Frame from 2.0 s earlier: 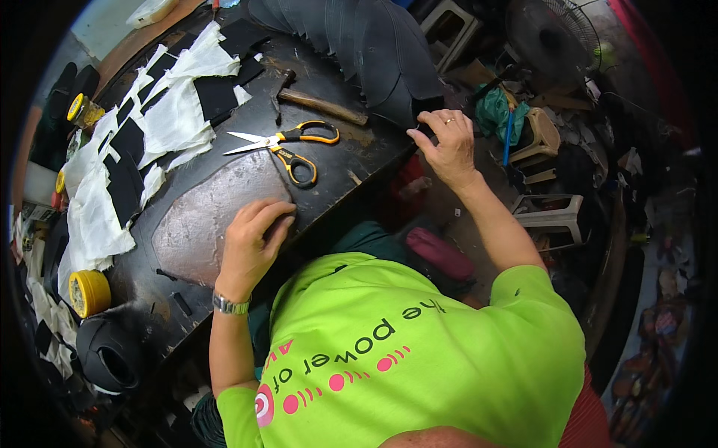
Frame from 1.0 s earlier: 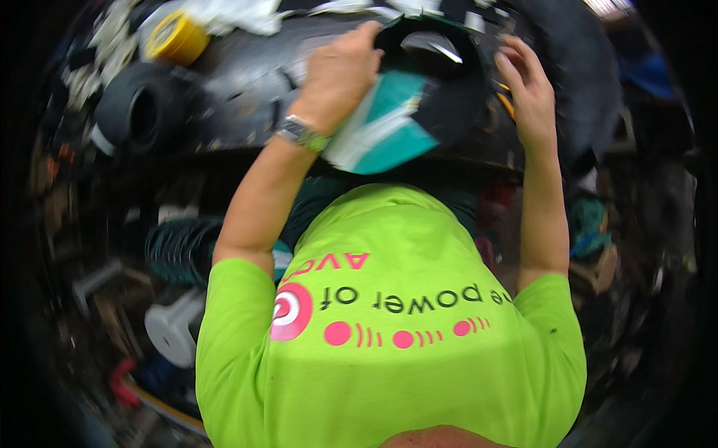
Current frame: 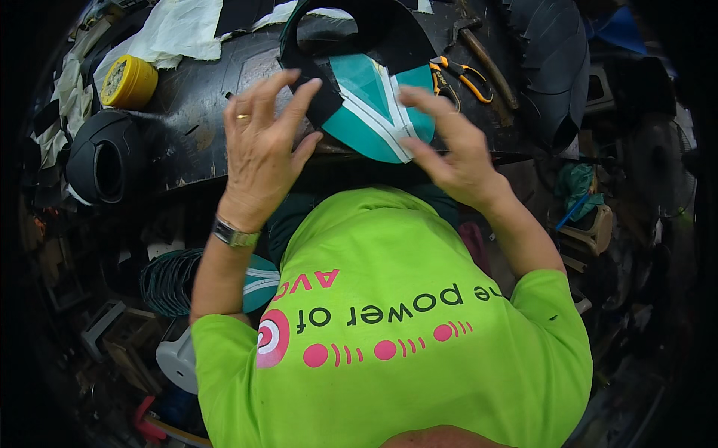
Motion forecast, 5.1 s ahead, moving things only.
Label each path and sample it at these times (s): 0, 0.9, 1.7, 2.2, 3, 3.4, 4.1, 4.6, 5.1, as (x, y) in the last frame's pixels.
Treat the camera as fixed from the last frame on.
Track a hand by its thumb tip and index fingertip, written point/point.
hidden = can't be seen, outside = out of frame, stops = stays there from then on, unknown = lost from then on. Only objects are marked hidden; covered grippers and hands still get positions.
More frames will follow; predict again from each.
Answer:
yellow and black scissors: (447, 69) (447, 69) (453, 75) (467, 104) (401, 141) (401, 142) (396, 144) (400, 148) (457, 124)
left hand: (307, 130)/(315, 86) (299, 114)/(315, 91) (308, 105)/(321, 85) (309, 113)/(311, 95) (312, 116)/(319, 102) (311, 118)/(318, 105) (315, 122)/(321, 108) (306, 129)/(320, 116) (333, 112)/(339, 89)
right hand: (407, 144)/(405, 95) (444, 106)/(446, 91) (462, 95)/(461, 66) (484, 146)/(443, 106) (422, 152)/(406, 166) (428, 150)/(406, 168) (425, 149)/(400, 167) (421, 163)/(403, 165) (469, 170)/(448, 135)

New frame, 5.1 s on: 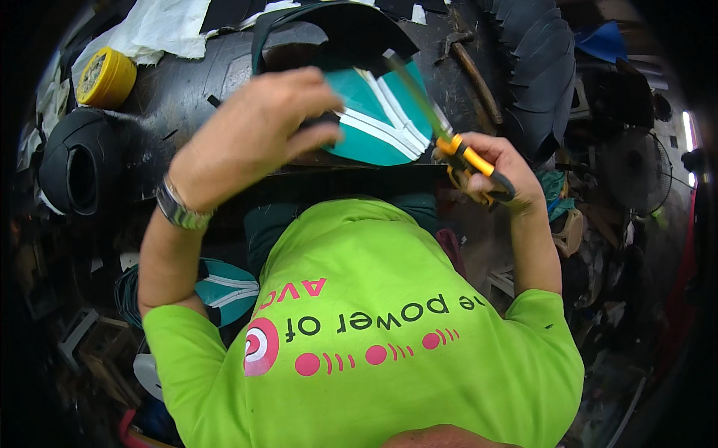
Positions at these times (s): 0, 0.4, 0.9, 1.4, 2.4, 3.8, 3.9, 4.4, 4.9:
black shoe upper with teal lining: (350, 81) (350, 98) (344, 101) (344, 104) (342, 114) (289, 83) (289, 83) stops
yellow and black scissors: (452, 143) (429, 138) (425, 135) (424, 114) (417, 122) (403, 166) (404, 167) (387, 156) (382, 158)
left hand: (325, 124)/(333, 100) (382, 37)/(403, 31) (352, 53)/(357, 49) (355, 52)/(363, 50) (361, 70)/(386, 48) (310, 123)/(313, 111) (312, 126)/(316, 115) (311, 129)/(317, 117) (317, 139)/(322, 125)
right hand: (459, 188)/(437, 150) (435, 171)/(441, 131) (430, 167)/(434, 130) (429, 153)/(437, 106) (421, 154)/(421, 116) (438, 185)/(394, 169) (436, 184)/(393, 169) (419, 169)/(378, 165) (408, 169)/(372, 169)

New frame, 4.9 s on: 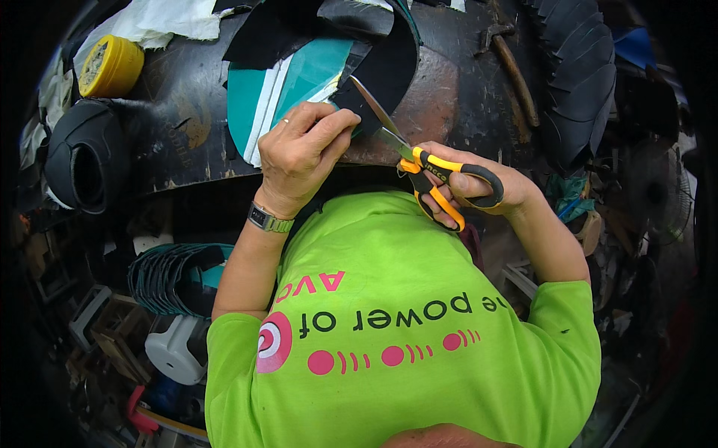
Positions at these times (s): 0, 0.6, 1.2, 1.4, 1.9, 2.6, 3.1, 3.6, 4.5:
black shoe upper with teal lining: (320, 67) (322, 73) (324, 68) (325, 69) (328, 71) (328, 66) (328, 66) (311, 100) (311, 100)
yellow and black scissors: (415, 159) (420, 169) (409, 162) (404, 162) (394, 163) (395, 158) (399, 161) (388, 181) (441, 167)
small black fabric strip: hidden (340, 164) hidden hidden hidden hidden hidden (178, 128) (206, 144)
left hand: (344, 131)/(350, 117) (333, 161)/(327, 163) (330, 103)/(328, 91) (330, 106)/(327, 96) (329, 108)/(327, 98) (332, 113)/(331, 107) (325, 117)/(331, 100) (161, 162)/(163, 127) (343, 152)/(333, 92)
right hand: (444, 176)/(402, 167) (441, 185)/(408, 175) (431, 178)/(400, 171) (424, 177)/(394, 169) (412, 181)/(389, 170) (423, 161)/(386, 164) (425, 175)/(391, 172) (403, 219)/(393, 174) (445, 189)/(431, 169)

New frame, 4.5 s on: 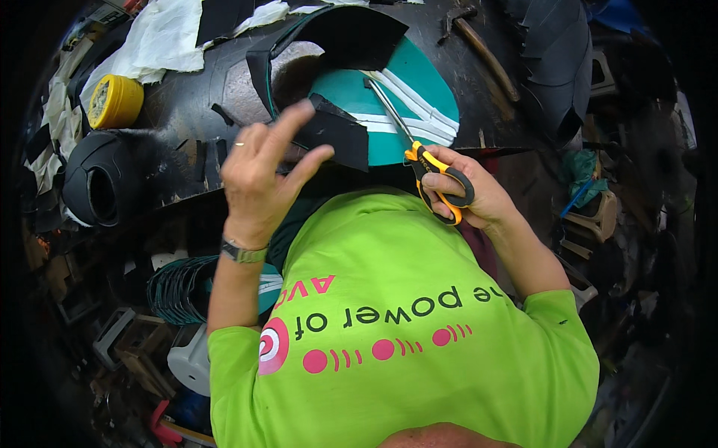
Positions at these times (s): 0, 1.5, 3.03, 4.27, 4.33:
black shoe upper with teal lining: (350, 92) (320, 81) (330, 76) (336, 84) (337, 84)
yellow and black scissors: (417, 155) (436, 149) (418, 156) (420, 163) (419, 163)
left hand: (318, 152)/(296, 99) (361, 89)/(363, 85) (349, 81)/(363, 72) (351, 92)/(356, 89) (352, 93)/(353, 89)
right hand: (422, 174)/(411, 159) (433, 189)/(436, 147) (422, 209)/(434, 146) (417, 208)/(431, 159) (417, 208)/(430, 157)

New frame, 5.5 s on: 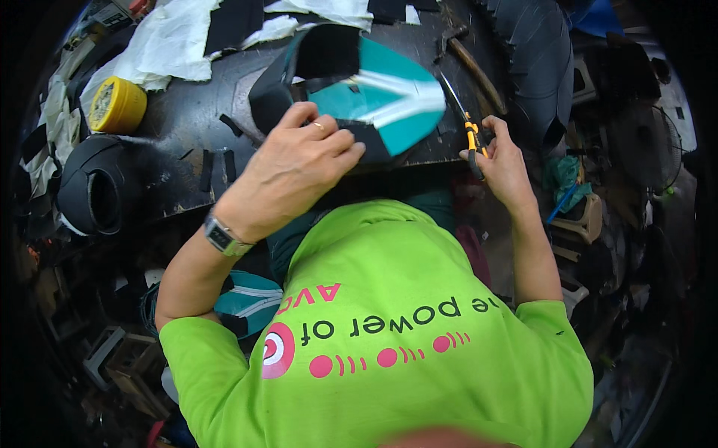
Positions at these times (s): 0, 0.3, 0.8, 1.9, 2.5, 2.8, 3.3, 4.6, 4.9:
black shoe upper with teal lining: (348, 95) (348, 105) (333, 72) stops
yellow and black scissors: (470, 129) (469, 104) stops
white lining cloth with black tongue piece: hidden hidden (241, 18) (235, 90) (502, 100) (498, 112) (394, 153) (345, 138) (345, 140)
left hand: (330, 164)/(352, 146) (281, 127)/(295, 118) (235, 44)/(226, 28) (158, 86)/(169, 54) (352, 106)/(348, 94) (371, 143)/(363, 134) (353, 157)/(340, 133) (301, 129)/(302, 117) (302, 127)/(302, 117)
right hand: (463, 154)/(485, 128) (481, 124)/(482, 106) (292, 14)/outside (294, 78)/(255, 3) (522, 104)/(535, 73) (517, 120)/(526, 85) (408, 143)/(389, 95) (380, 117)/(372, 80) (374, 115)/(373, 80)

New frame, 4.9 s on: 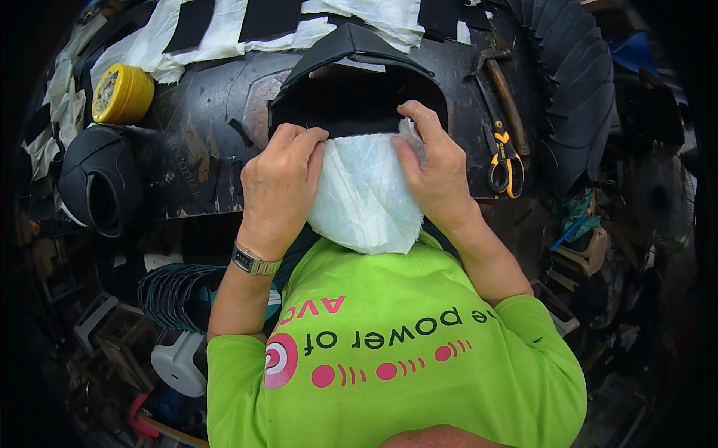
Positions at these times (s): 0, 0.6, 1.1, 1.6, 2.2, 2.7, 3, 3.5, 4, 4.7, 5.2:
black shoe upper with teal lining: (357, 95) (357, 95) (357, 95) (380, 106) (259, 157) (276, 101) (322, 117) (322, 114) (327, 111) (333, 113) (341, 117)
white lining cloth with black tongue piece: (365, 166) (366, 169) (371, 172) (373, 170) (276, 279) (331, 193) (340, 182) (335, 191) (334, 192) stops
left hand: (319, 145)/(321, 134) (349, 159)/(365, 126) (355, 172)/(386, 133) (345, 167)/(392, 134) (275, 182)/(297, 150) (326, 138)/(312, 105) (359, 143)/(355, 104) (359, 155)/(358, 135) (371, 170)/(382, 141) (369, 168)/(376, 142) (364, 164)/(367, 145)
right hand: (399, 141)/(404, 104) (408, 143)/(422, 98) (423, 163)/(444, 117) (439, 138)/(439, 115) (289, 251)/(263, 187) (368, 177)/(372, 97) (420, 143)/(390, 114) (386, 111)/(383, 99) (389, 112)/(383, 93) (405, 142)/(391, 130) (415, 159)/(406, 140)

